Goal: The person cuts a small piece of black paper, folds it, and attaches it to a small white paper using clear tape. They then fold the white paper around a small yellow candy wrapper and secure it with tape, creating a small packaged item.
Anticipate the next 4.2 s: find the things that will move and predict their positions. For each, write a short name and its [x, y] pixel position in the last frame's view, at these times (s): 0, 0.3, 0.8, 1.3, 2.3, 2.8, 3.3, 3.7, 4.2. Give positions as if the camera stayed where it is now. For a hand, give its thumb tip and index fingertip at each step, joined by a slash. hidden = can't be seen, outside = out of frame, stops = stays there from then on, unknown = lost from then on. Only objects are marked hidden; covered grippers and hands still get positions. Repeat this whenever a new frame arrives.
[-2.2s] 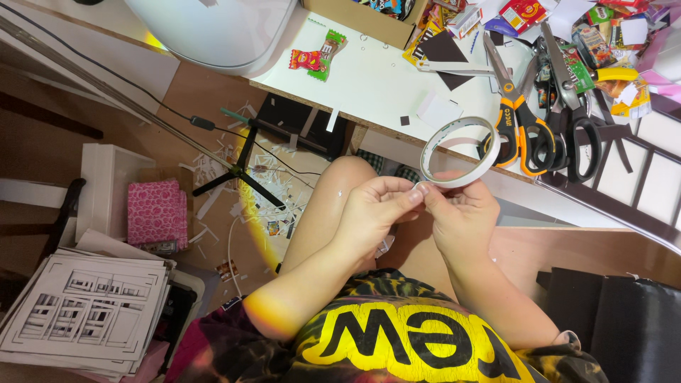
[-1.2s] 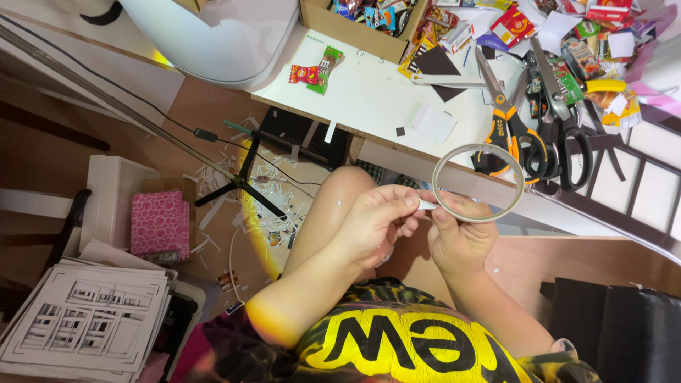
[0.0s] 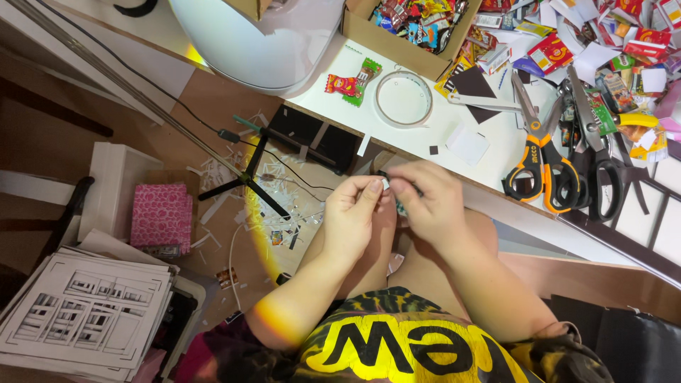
small black square: [384, 183] [403, 190] [418, 198] [424, 204] [436, 211] stops
left hand: [377, 180]/[385, 179] [404, 192]/[405, 188] [413, 200]/[419, 197] [419, 211]/[425, 205] [431, 216]/[435, 213] [429, 215]/[433, 213] [431, 211]/[436, 213] [431, 214]/[439, 206] [434, 218]/[441, 213]
right hand: [394, 178]/[387, 171] [412, 186]/[406, 189] [425, 198]/[425, 192] [425, 207]/[427, 202] [438, 209]/[439, 216] [441, 211]/[440, 208] [442, 216]/[444, 214] stops

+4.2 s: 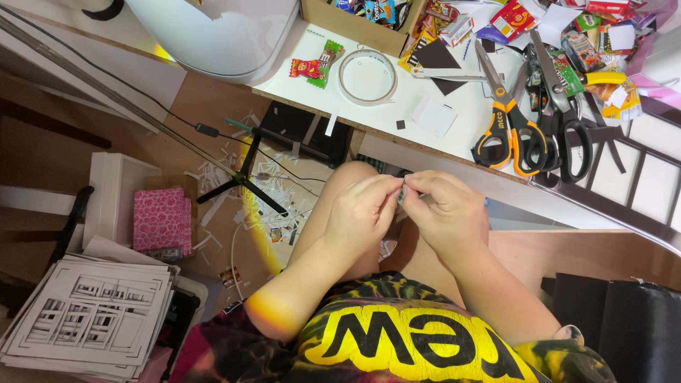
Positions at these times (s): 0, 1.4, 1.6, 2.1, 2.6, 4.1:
small yellow and white paper wrapper: [433, 116] [433, 116] [433, 116] [433, 116] [452, 131] [405, 181]
small black square: [403, 183] [412, 179] [418, 178] [458, 167] [472, 169] [404, 185]
left hand: [400, 189]/[406, 184] [404, 179]/[412, 176] [408, 178]/[416, 174] [432, 147]/[432, 135] [442, 139]/[441, 122] [390, 186]/[382, 152]
right hand: [407, 186]/[409, 185] [446, 182]/[438, 181] [424, 182]/[422, 179] [461, 168]/[465, 167] [474, 169]/[478, 168] [403, 193]/[404, 192]

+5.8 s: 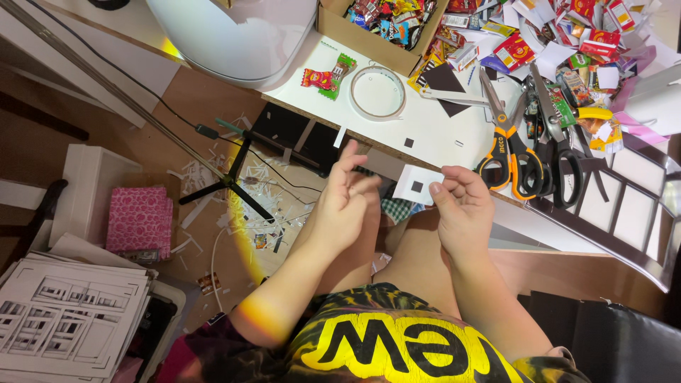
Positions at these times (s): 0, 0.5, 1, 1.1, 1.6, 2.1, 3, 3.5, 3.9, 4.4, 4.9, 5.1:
small yellow and white paper wrapper: [418, 185] [408, 190] [400, 181] [400, 183] [399, 190] [379, 185] [407, 194] stops
small black square: [417, 186] [407, 192] [402, 183] hidden hidden hidden [408, 200] [406, 199] [405, 198] [406, 200] hidden hidden
left hand: [357, 198]/[365, 161] [390, 207]/[391, 201] [390, 197]/[396, 196] [393, 197]/[398, 196] [395, 205]/[398, 206] [355, 183]/[359, 187] [397, 204]/[401, 197] [404, 203]/[407, 205] [390, 190]/[400, 199] [393, 197]/[398, 199] [396, 207]/[402, 200] [394, 213]/[400, 204]
right hand: [433, 184]/[446, 169] [418, 189]/[430, 174] [398, 203]/[399, 196] [401, 205]/[401, 199] [403, 206]/[402, 206] [417, 203]/[419, 214] [407, 208]/[411, 205] [406, 207]/[409, 204] [404, 209]/[416, 194] [411, 213]/[424, 197] [404, 203]/[405, 196] [405, 203]/[406, 202]

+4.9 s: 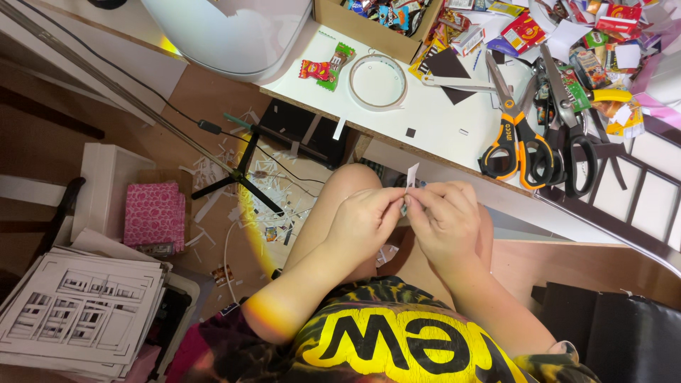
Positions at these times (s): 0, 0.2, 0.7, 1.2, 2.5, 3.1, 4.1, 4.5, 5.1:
small yellow and white paper wrapper: [411, 181] [410, 182] [425, 191] [394, 171] [414, 204] [420, 202] [425, 210] [397, 201] [400, 190]
left hand: [400, 200]/[406, 193] [399, 205]/[405, 197] [388, 189]/[393, 186] [377, 176]/[380, 170] [408, 206]/[400, 179] [413, 213]/[411, 190] [419, 221]/[415, 182] [412, 197]/[410, 195] [401, 188]/[392, 172]
right hand: [408, 195]/[409, 188] [409, 196]/[410, 194] [428, 198]/[428, 197] [431, 200]/[432, 200] [423, 199]/[420, 191] [424, 200]/[427, 189] [428, 189]/[427, 193] [407, 204]/[407, 207] [410, 197]/[407, 190]

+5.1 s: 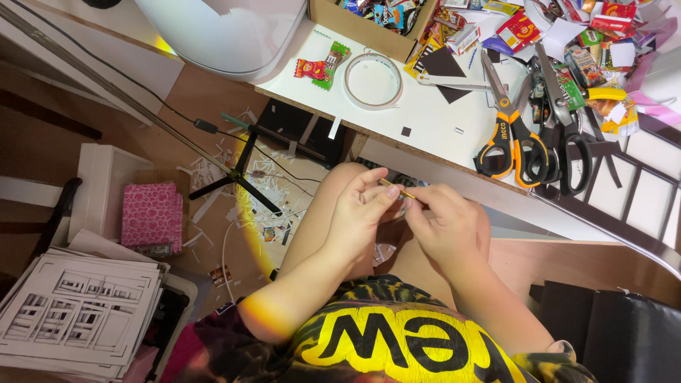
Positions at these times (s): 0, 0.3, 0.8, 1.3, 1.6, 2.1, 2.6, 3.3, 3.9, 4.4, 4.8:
small yellow and white paper wrapper: [397, 189] [390, 183] [384, 184] [382, 185] [388, 187] [385, 187] [393, 186] [407, 193] [406, 201] [403, 196] [398, 196]
left hand: [398, 187]/[390, 171] [377, 178]/[388, 169] [379, 184]/[389, 167] [375, 186]/[390, 167] [385, 191]/[394, 171] [386, 189]/[397, 183] [392, 189]/[394, 187] [393, 193]/[394, 192] [391, 197]/[388, 200] [390, 200]/[381, 211] [381, 184]/[393, 179]
right hand: [407, 196]/[404, 189] [404, 204]/[410, 185] [394, 211]/[395, 197] [389, 219]/[391, 195] [384, 222]/[390, 194] [379, 228]/[386, 196] [378, 230]/[387, 192] [409, 198]/[409, 207] [410, 203]/[411, 217] [416, 197]/[412, 212] [393, 215]/[389, 203]

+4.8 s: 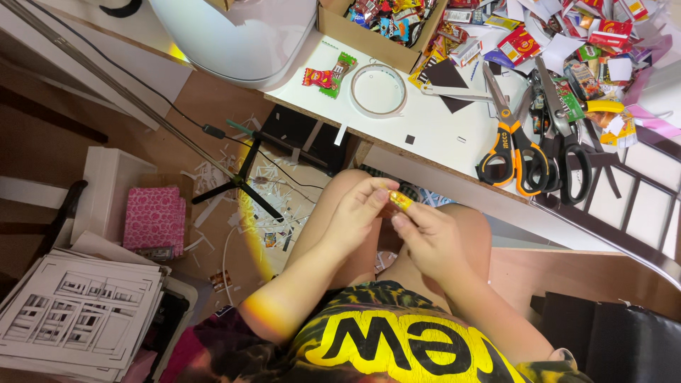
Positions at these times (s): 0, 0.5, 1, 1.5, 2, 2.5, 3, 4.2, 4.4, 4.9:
roll of white tape: [379, 90] [379, 90] [379, 90] [379, 90] [379, 90] [379, 90] [391, 87] [485, 166] [507, 163] [500, 160]
small yellow and white paper wrapper: [401, 201] [381, 192] [375, 188] [373, 211] [360, 190] [419, 164] [451, 131] [457, 131] stops
small black square: [410, 139] [410, 139] [410, 139] [410, 139] [410, 139] [410, 139] [410, 139] [410, 139] [411, 144] [414, 154]
left hand: [385, 189]/[397, 185] [380, 194]/[394, 186] [375, 191]/[386, 188] [371, 221]/[397, 192] [356, 201]/[371, 194] [407, 170]/[402, 133] [393, 113]/[410, 100] [424, 184]/[423, 173] [412, 155]/[420, 137] [411, 153]/[414, 147]
right hand: [396, 219]/[392, 208] [376, 228]/[383, 198] [373, 229]/[378, 202] [376, 227]/[372, 221] [409, 176]/[405, 167] [415, 175]/[415, 168] [444, 139]/[463, 123] [444, 183]/[453, 174] [456, 181]/[471, 174] [446, 177]/[466, 169]

